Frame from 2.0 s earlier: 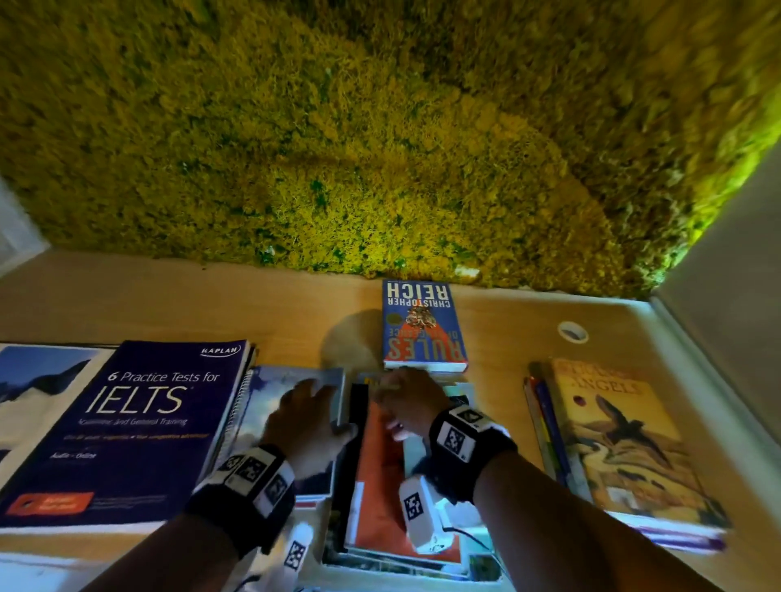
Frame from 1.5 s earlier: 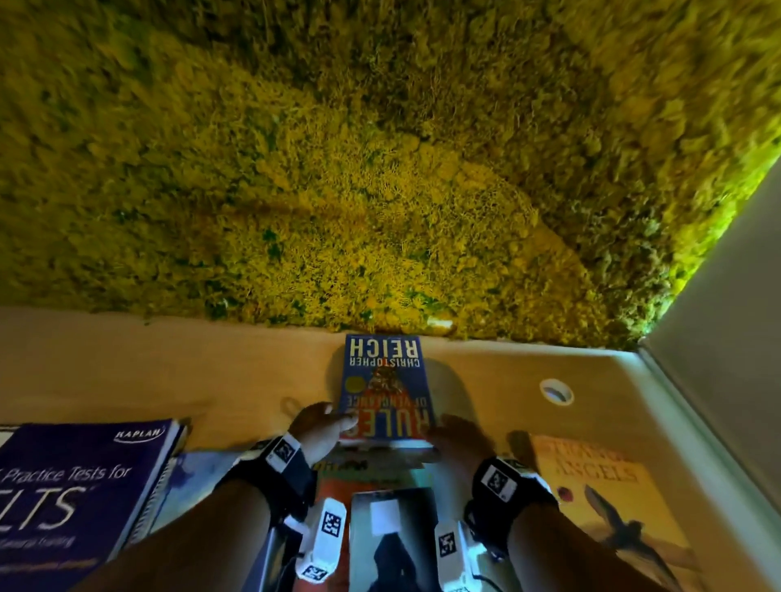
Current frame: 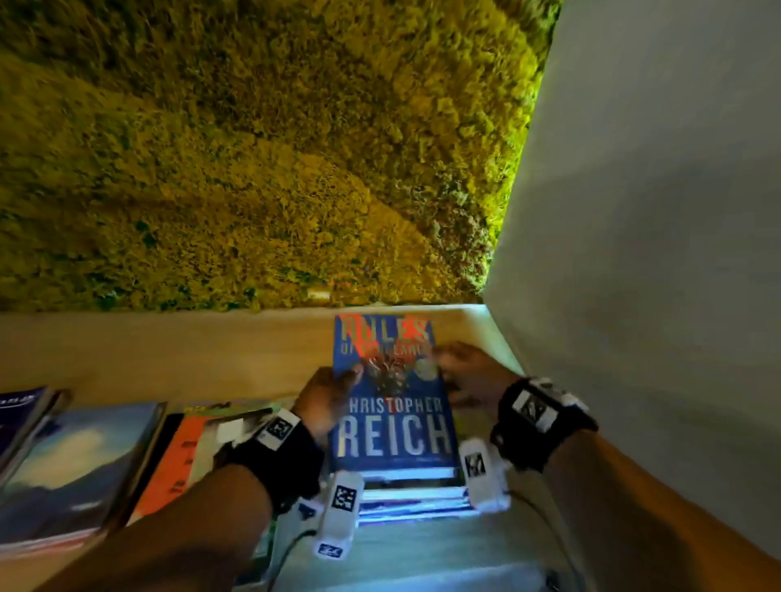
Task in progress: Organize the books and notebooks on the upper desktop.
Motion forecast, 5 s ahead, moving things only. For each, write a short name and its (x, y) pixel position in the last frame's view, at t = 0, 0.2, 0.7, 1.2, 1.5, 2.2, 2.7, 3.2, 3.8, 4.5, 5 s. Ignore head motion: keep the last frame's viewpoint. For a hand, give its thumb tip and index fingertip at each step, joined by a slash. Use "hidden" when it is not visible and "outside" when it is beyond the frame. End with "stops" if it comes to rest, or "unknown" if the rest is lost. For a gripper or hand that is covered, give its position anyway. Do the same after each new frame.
blue Christopher Reich hardcover: (390, 394) (413, 407) (408, 406) (416, 414) stops
Wuthering Heights paperback: (226, 442) (226, 442) (226, 442) (226, 442) (231, 475) (317, 381) (411, 394) (408, 398) (412, 401) stops
left hand: (367, 361)/(356, 391) (377, 379)/(369, 406) (377, 390)/(366, 399) (294, 398)/(290, 417) (214, 473)/(211, 463) (279, 392)/(289, 374) (408, 406)/(390, 403) (402, 408)/(354, 374) (393, 409)/(351, 382) (378, 405)/(381, 409) (381, 413)/(372, 407)
right hand: (428, 351)/(430, 353) (428, 387)/(431, 383) (430, 400)/(426, 397) (359, 360)/(355, 352) (238, 462)/(268, 452) (324, 388)/(340, 365) (415, 395)/(426, 392) (438, 395)/(423, 421) (448, 390)/(435, 400) (447, 405)/(424, 426) (458, 391)/(438, 412)

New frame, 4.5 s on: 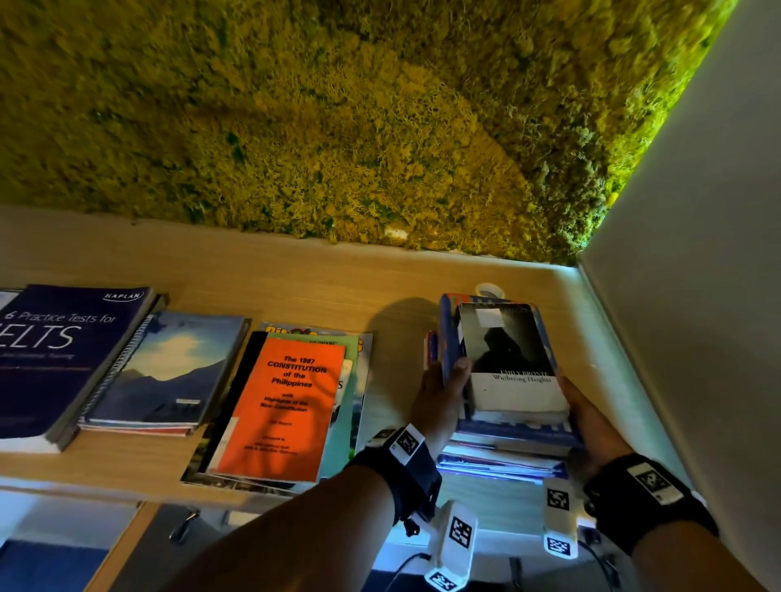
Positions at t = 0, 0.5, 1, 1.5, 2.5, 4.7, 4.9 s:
purple IELTS practice book: (51, 363) (51, 363) (51, 363) (51, 363) (26, 364) (52, 449) outside
left hand: (469, 359)/(463, 362) (470, 367)/(453, 358) (472, 363)/(467, 365) (318, 381)/(319, 379) outside outside outside
right hand: (549, 372)/(524, 390) (565, 360)/(533, 377) (561, 361)/(526, 380) (463, 259)/(453, 270) (40, 411)/(73, 423) (121, 542)/(150, 480) outside

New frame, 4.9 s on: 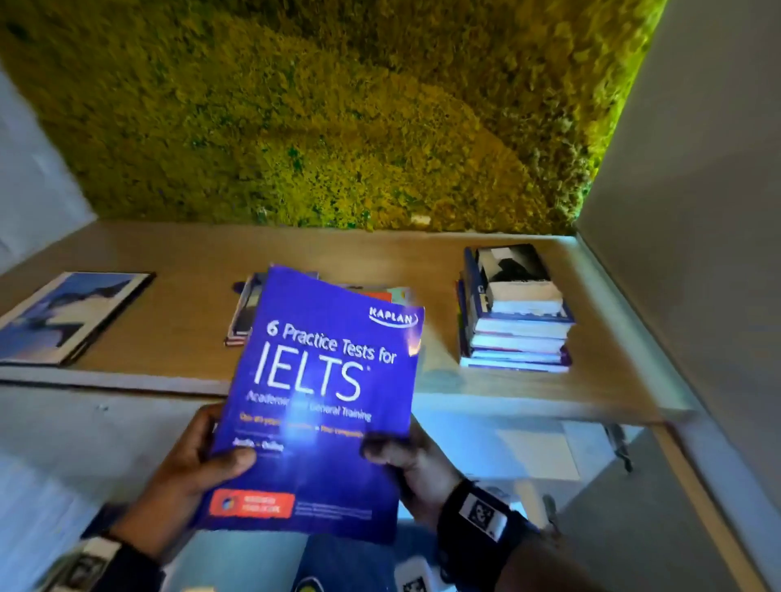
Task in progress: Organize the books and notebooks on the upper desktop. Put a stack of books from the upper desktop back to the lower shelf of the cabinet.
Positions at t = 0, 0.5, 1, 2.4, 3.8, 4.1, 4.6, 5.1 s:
blue Christopher Reich hardcover: (516, 297) (516, 297) (516, 297) (516, 297) (511, 343) (510, 393) (457, 555) (377, 481)
Wuthering Heights paperback: (519, 277) (519, 277) (519, 277) (519, 277) (515, 325) (515, 376) (462, 540) (378, 468)
purple IELTS practice book: (320, 409) (374, 540) (368, 451) (333, 428) stops
stack of books with yellow bird cover: (515, 349) (515, 349) (515, 349) (515, 349) (502, 416) (499, 484) outside (372, 551)
left hand: (247, 464)/(250, 422) (335, 570)/(333, 554) (337, 460)/(337, 461) (406, 440)/(405, 446) (484, 319)/(487, 352) (484, 374)/(483, 388) (408, 556)/(417, 560) (350, 475)/(355, 470)
right hand: (367, 462)/(361, 418) (409, 572)/(405, 542) (390, 462)/(386, 457) (419, 427)/(406, 421) (568, 325)/(538, 356) (574, 383)/(530, 397) (514, 550)/(470, 555) (406, 466)/(386, 481)

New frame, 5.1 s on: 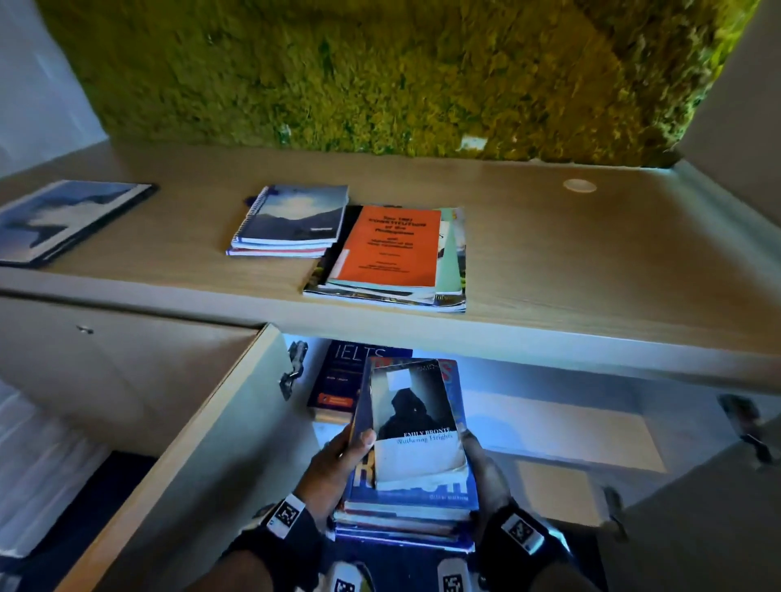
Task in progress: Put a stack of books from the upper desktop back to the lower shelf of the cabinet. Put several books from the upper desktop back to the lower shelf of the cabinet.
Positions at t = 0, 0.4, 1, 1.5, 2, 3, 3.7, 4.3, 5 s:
blue Christopher Reich hardcover: (412, 439) (386, 369) (375, 365) (357, 361) stops
Wuthering Heights paperback: (416, 422) (391, 356) (379, 350) (357, 347) (354, 346) (351, 341) (342, 344) (339, 348) (338, 351)
stack of books with yellow bird cover: (403, 527) (382, 406) (375, 401) (368, 402) (372, 403) (365, 399) stops
left hand: (379, 425)/(384, 424) (361, 343)/(361, 342) (321, 365)/(319, 359) (343, 386)/(311, 387) (350, 368)/(308, 375) (372, 384)/(322, 381) (367, 384)/(313, 371) (362, 385)/(313, 371) (364, 400)/(316, 380)
right hand: (454, 423)/(425, 440) (405, 348)/(401, 362) (399, 339)/(387, 346) (388, 340)/(380, 345) (387, 325)/(378, 329) (386, 342)/(387, 336) (367, 361)/(373, 333) (342, 370)/(339, 341) (389, 369)/(397, 352)

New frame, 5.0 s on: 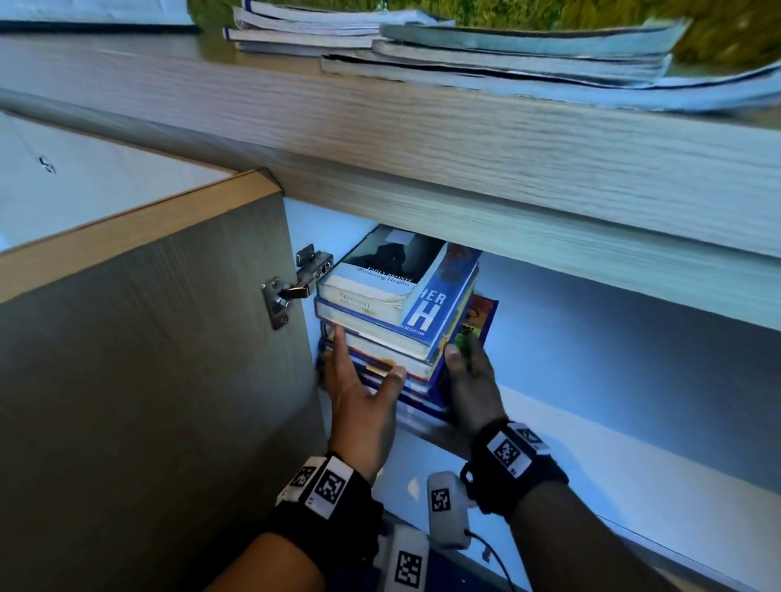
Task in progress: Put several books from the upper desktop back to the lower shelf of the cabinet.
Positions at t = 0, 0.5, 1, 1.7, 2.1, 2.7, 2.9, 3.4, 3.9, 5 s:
stack of booklets with orange cover: (531, 59) (531, 59) (531, 59) (568, 82) (620, 59) hidden outside (593, 449) (550, 402) (545, 405)
left hand: (400, 371)/(335, 323) (408, 385)/(373, 367) unknown
right hand: (450, 340)/(467, 323) (458, 387)/(450, 371) unknown

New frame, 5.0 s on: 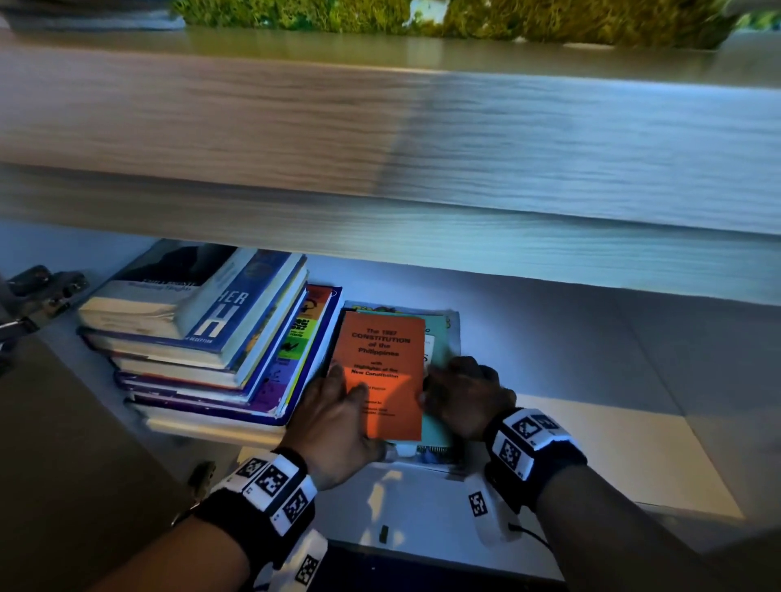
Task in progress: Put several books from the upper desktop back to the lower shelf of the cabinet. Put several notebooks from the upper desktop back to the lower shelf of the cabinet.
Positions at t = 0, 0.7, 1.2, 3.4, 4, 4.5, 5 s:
stack of booklets with orange cover: (386, 378) (394, 374) (391, 383) (342, 372) stops
stack of spiral notebooks with mountain cover: (85, 15) (85, 15) (85, 15) (85, 15) (53, 33) outside outside
left hand: (397, 452)/(364, 387) (402, 443)/(380, 369) (385, 458)/(376, 387) outside unknown
right hand: (418, 390)/(428, 382) (446, 384)/(441, 388) (441, 406)/(424, 373) outside outside/(72, 1) outside/(112, 33) outside

